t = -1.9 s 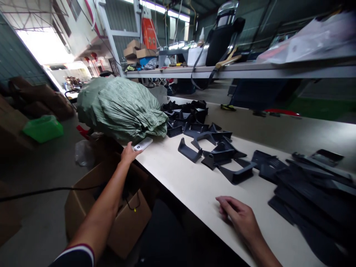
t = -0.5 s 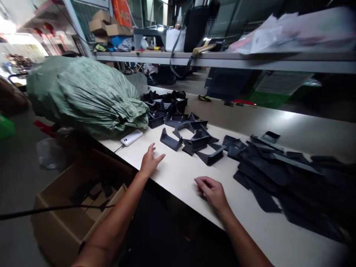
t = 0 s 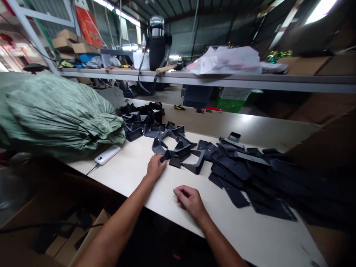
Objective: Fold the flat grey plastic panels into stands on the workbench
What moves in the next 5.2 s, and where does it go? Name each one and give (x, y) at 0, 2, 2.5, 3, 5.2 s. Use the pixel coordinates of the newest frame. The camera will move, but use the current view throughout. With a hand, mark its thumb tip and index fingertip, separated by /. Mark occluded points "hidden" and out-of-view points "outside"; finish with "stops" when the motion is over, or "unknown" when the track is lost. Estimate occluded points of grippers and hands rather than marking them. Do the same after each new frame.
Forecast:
left hand: (165, 161)/(165, 157) (165, 161)/(165, 161) (166, 161)/(165, 161) (167, 161)/(165, 160) (133, 138)/(151, 143)

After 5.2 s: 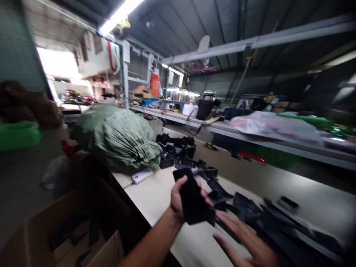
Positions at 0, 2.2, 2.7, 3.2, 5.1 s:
clear round bottle lid: (209, 94) (209, 94) (209, 94) (209, 94) (216, 91)
wooden-handled hammer: (212, 120) (212, 120) (212, 120) (212, 121) (227, 125)
black smartphone: (191, 197) outside hidden hidden hidden

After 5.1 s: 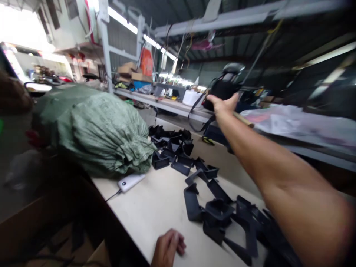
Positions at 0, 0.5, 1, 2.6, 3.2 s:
bottle in black sleeve with strap: (222, 92) (225, 206) outside hidden hidden
clear round bottle lid: (233, 70) (243, 182) outside hidden hidden
left hand: (177, 231)/(184, 242) (173, 246)/(165, 204) outside unknown
right hand: (208, 96)/(233, 91) (200, 222)/(227, 189) outside unknown

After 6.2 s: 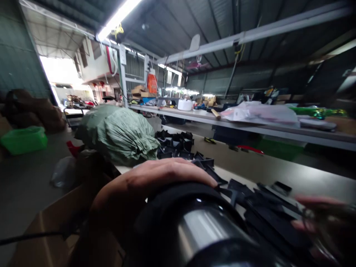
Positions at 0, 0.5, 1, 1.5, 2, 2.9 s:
bottle in black sleeve with strap: (192, 226) (194, 219) (194, 221) (192, 222) (194, 226) (195, 222)
clear round bottle lid: hidden (223, 209) (208, 203) stops
left hand: (191, 212)/(225, 188) (189, 250)/(204, 207) (189, 247)/(201, 209) (185, 249)/(198, 216) (184, 249)/(204, 223) (190, 247)/(207, 214)

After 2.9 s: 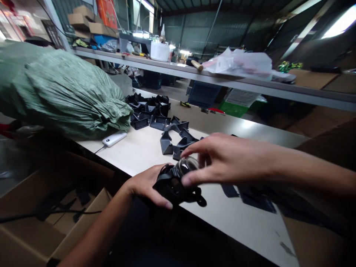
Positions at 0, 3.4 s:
bottle in black sleeve with strap: (175, 185) (171, 41)
clear round bottle lid: (189, 166) (171, 14)
right hand: (182, 174)/(186, 168) (170, 55)/(183, 52)

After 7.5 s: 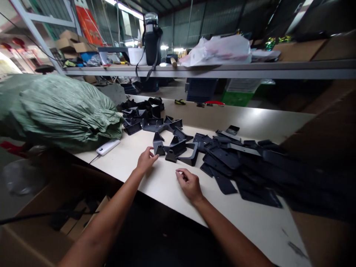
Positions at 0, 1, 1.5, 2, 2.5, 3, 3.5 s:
folded grey plastic stand: (159, 145) (148, 192) (162, 211) (164, 218) (181, 209) (185, 222) (179, 257)
left hand: (159, 156)/(156, 150) (135, 178)/(130, 190) (160, 209)/(160, 214) (151, 197)/(159, 209) (160, 216)/(166, 218) (166, 234)/(169, 242) (171, 231)/(191, 248)
right hand: (177, 173)/(176, 172) (166, 192)/(166, 179) (166, 219)/(160, 213) (169, 225)/(167, 226) (192, 210)/(198, 212) (197, 222)/(202, 227) outside

